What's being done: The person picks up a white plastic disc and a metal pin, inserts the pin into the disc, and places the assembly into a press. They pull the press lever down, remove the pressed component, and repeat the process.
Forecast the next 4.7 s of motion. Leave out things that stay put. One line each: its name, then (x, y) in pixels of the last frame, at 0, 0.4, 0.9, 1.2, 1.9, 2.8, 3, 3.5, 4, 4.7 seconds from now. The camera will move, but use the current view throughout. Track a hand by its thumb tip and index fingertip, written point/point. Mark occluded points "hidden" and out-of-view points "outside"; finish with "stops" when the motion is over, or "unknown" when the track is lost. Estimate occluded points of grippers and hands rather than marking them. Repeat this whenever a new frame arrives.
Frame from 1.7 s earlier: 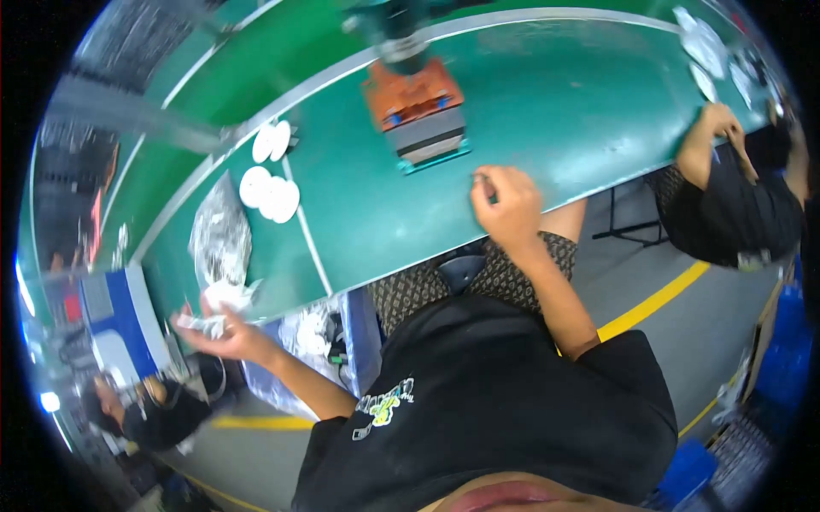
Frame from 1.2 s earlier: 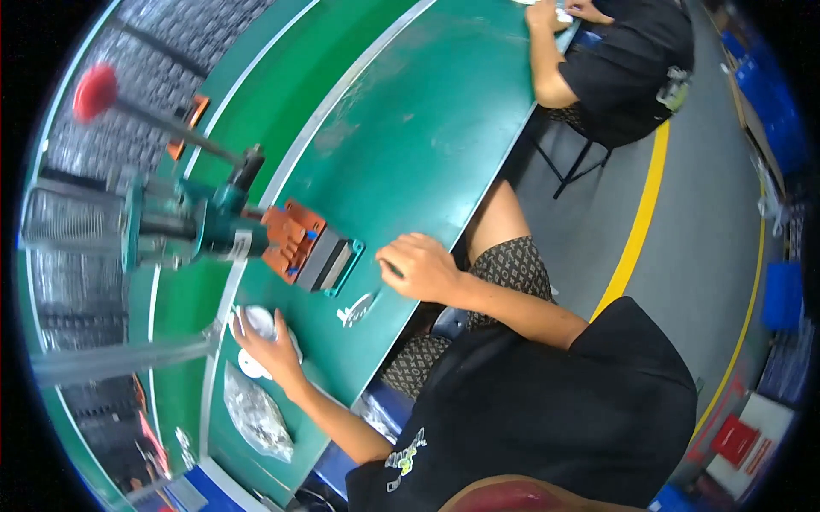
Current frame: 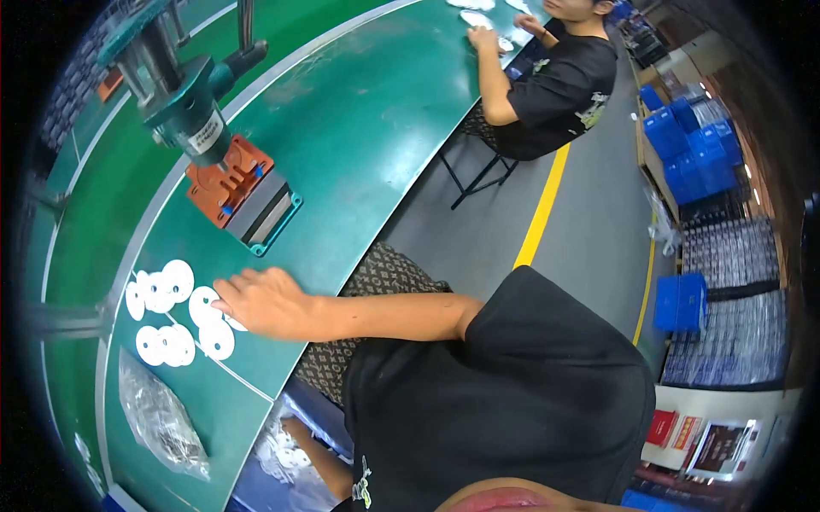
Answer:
white plastic disc: (237, 317) (245, 300) stops
handful of white plastic discs: hidden hidden hidden hidden hidden hidden hidden (257, 469) (193, 377) (179, 317)
left hand: (260, 374)/(253, 376) (286, 400)/(278, 401) (248, 387)/(241, 387) (248, 388)/(241, 389) (225, 396)/(218, 398) (194, 373)/(187, 377) (189, 356)/(183, 361) (251, 475)/(253, 486) (184, 385)/(171, 382) (193, 446)/(184, 442)
right hand: (229, 303)/(241, 291) (297, 292)/(302, 290) (302, 296)/(305, 296) (305, 299)/(306, 300) (311, 330)/(307, 321) (311, 326)/(307, 316) (312, 326)/(308, 317) (324, 320)/(318, 315) (325, 314)/(316, 312) (328, 307)/(316, 309)

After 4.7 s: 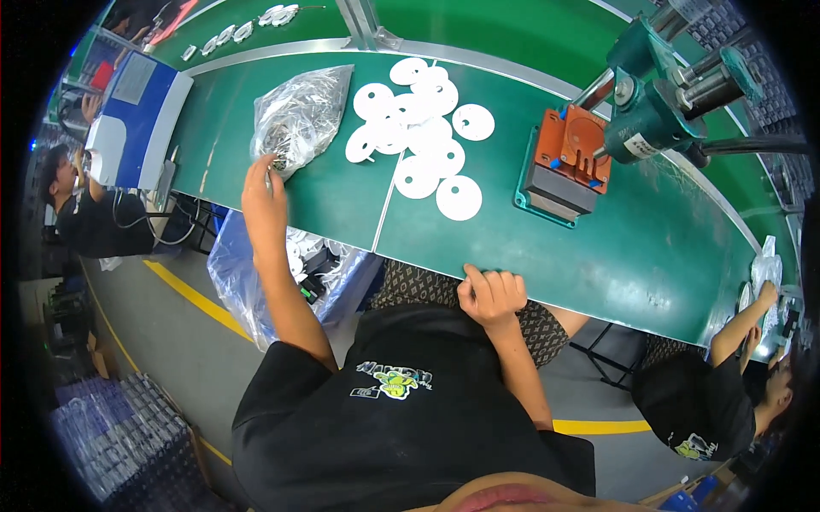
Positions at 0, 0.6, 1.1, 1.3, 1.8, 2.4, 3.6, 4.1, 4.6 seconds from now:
bunch of metal pins: hidden hidden (275, 136) (273, 137) (283, 120) (495, 233) (488, 247) stops
left hand: (272, 170)/(271, 159) (284, 141)/(279, 135) (274, 135)/(272, 128) (266, 140)/(265, 135) (276, 124)/(276, 116) (493, 216)/(498, 213) (488, 232)/(493, 229) (486, 229)/(491, 228) (480, 235)/(489, 233)
right hand: (475, 276)/(471, 266) (475, 275)/(471, 266) (470, 274)/(468, 266) (469, 276)/(471, 268) (468, 272)/(469, 262) (602, 278)/(609, 268) (552, 237)/(541, 231) (520, 232)/(505, 220) (508, 236)/(494, 233)

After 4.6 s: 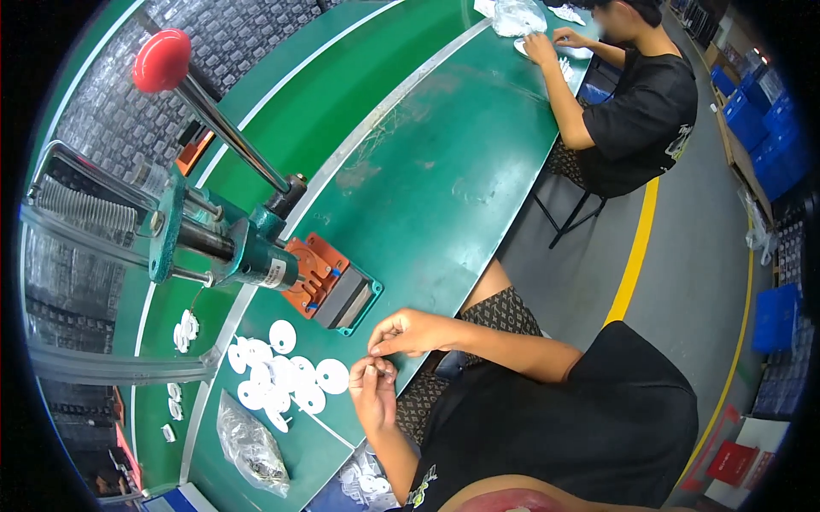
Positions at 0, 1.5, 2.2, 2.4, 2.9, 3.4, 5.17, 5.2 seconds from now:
white plastic disc: (332, 376) (332, 376) (332, 376) (332, 376) (335, 371) (371, 362) (359, 359) (360, 359)
metal pin: hidden hidden (379, 350) (381, 355) (381, 320) (379, 325) (373, 341) (377, 343)
left hand: (367, 369)/(369, 359) (361, 344)/(371, 338) (333, 372)/(371, 392) (333, 375)/(371, 390) (374, 376)/(342, 362) (372, 367)/(359, 357) (353, 353)/(328, 342) (354, 353)/(327, 342)
right hand: (372, 349)/(371, 355) (388, 338)/(391, 339) (383, 340)/(373, 339) (388, 353)/(379, 347) (386, 316)/(380, 311) (384, 321)/(373, 320) (377, 341)/(373, 338) (376, 341)/(375, 340)

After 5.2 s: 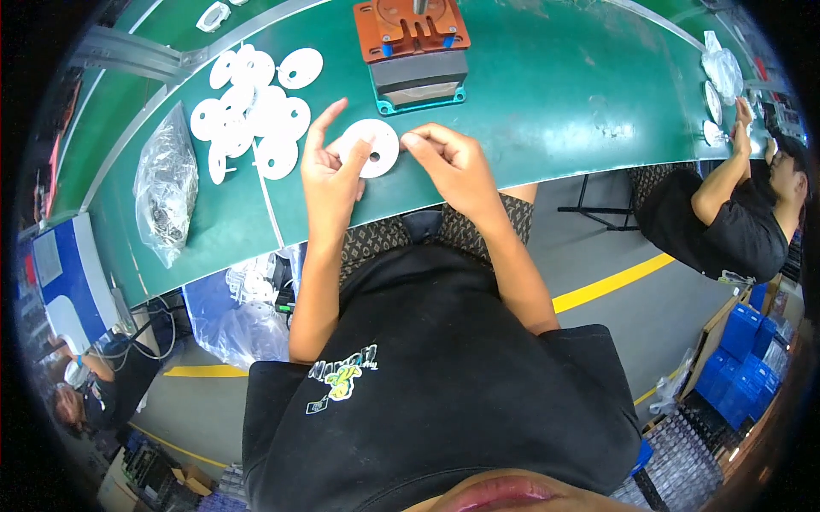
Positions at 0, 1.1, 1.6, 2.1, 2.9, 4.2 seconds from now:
white plastic disc: (369, 147) (417, 120) (439, 29) (452, 20) (436, 16) (409, 5)
left hand: (370, 137)/(344, 105) (432, 155)/(422, 135) (448, 61)/(443, 34) (450, 44)/(445, 11) (443, 44)/(426, 6) unknown
right hand: (404, 143)/(400, 141) (460, 111)/(456, 135) (455, 118)/(446, 143) (451, 118)/(443, 144) (455, 118)/(446, 144) (422, 101)/(461, 64)

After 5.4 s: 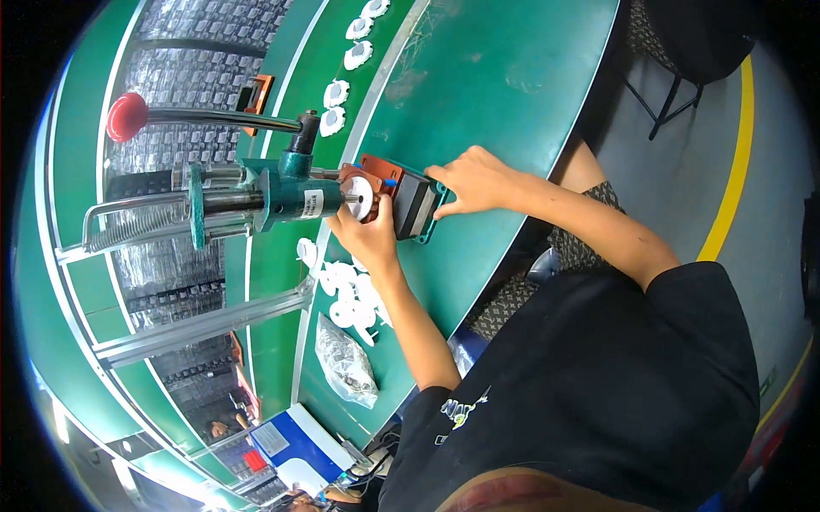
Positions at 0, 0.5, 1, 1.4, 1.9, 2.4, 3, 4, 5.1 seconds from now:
white plastic disc: (359, 197) (431, 248) (440, 122) (407, 100) stops
white plastic disc: (386, 314) (386, 314) (386, 314) (402, 298) (428, 273) (438, 258) (444, 256) (419, 240) (350, 204)
bunch of metal pins: hidden hidden hidden hidden (484, 148) (489, 221) hidden hidden hidden
metal pin: hidden hidden hidden hidden hidden (457, 224) (440, 265) (439, 251) hidden
left hand: (381, 194)/(346, 180) (415, 259)/(426, 227) (413, 309)/(410, 302) (414, 298)/(397, 288) (400, 277)/(410, 262) (456, 275)/(430, 263) (462, 271)/(439, 263) (426, 255)/(415, 241) (98, 93)/(102, 77)
right hand: (441, 219)/(435, 173) (449, 258)/(412, 228) (445, 138)/(439, 96) (421, 109)/(438, 91) (487, 124)/(470, 135) (459, 210)/(454, 225) (443, 262)/(443, 259) (458, 218)/(467, 219) (438, 233)/(442, 179)

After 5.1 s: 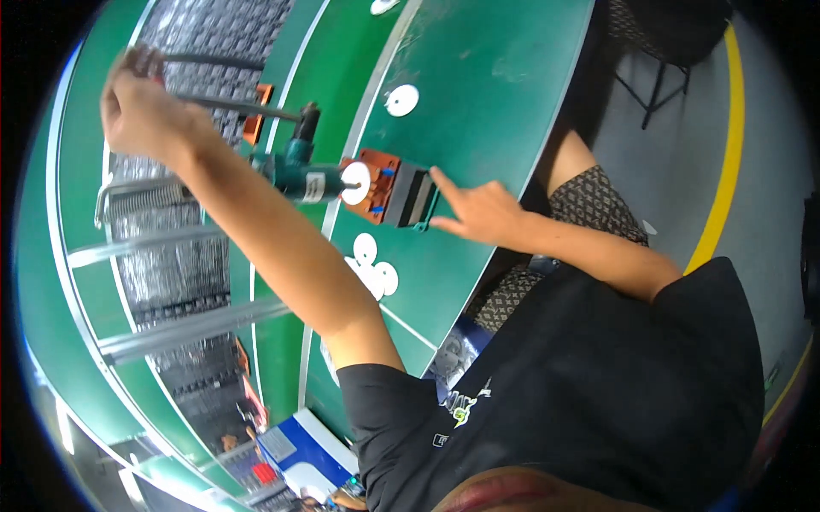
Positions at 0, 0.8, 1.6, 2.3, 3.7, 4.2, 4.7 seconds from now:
white plastic disc: (355, 183) (355, 183) (358, 178) (378, 195) (423, 89) (418, 93) (418, 93)
press lever with red knob: (224, 105) (353, 98) (220, 97) stops
left hand: (124, 76)/(128, 63) (413, 83)/(366, 61) (385, 180)/(347, 171) (390, 190)/(357, 181) (408, 279)/(381, 280) (403, 284)/(385, 281) (384, 288)/(377, 285)
right hand: (440, 222)/(442, 170) (455, 219)/(445, 187) (456, 218)/(454, 205) (454, 221)/(447, 200) (426, 106)/(429, 77) (429, 98)/(430, 73) (517, 30)/(506, 25)

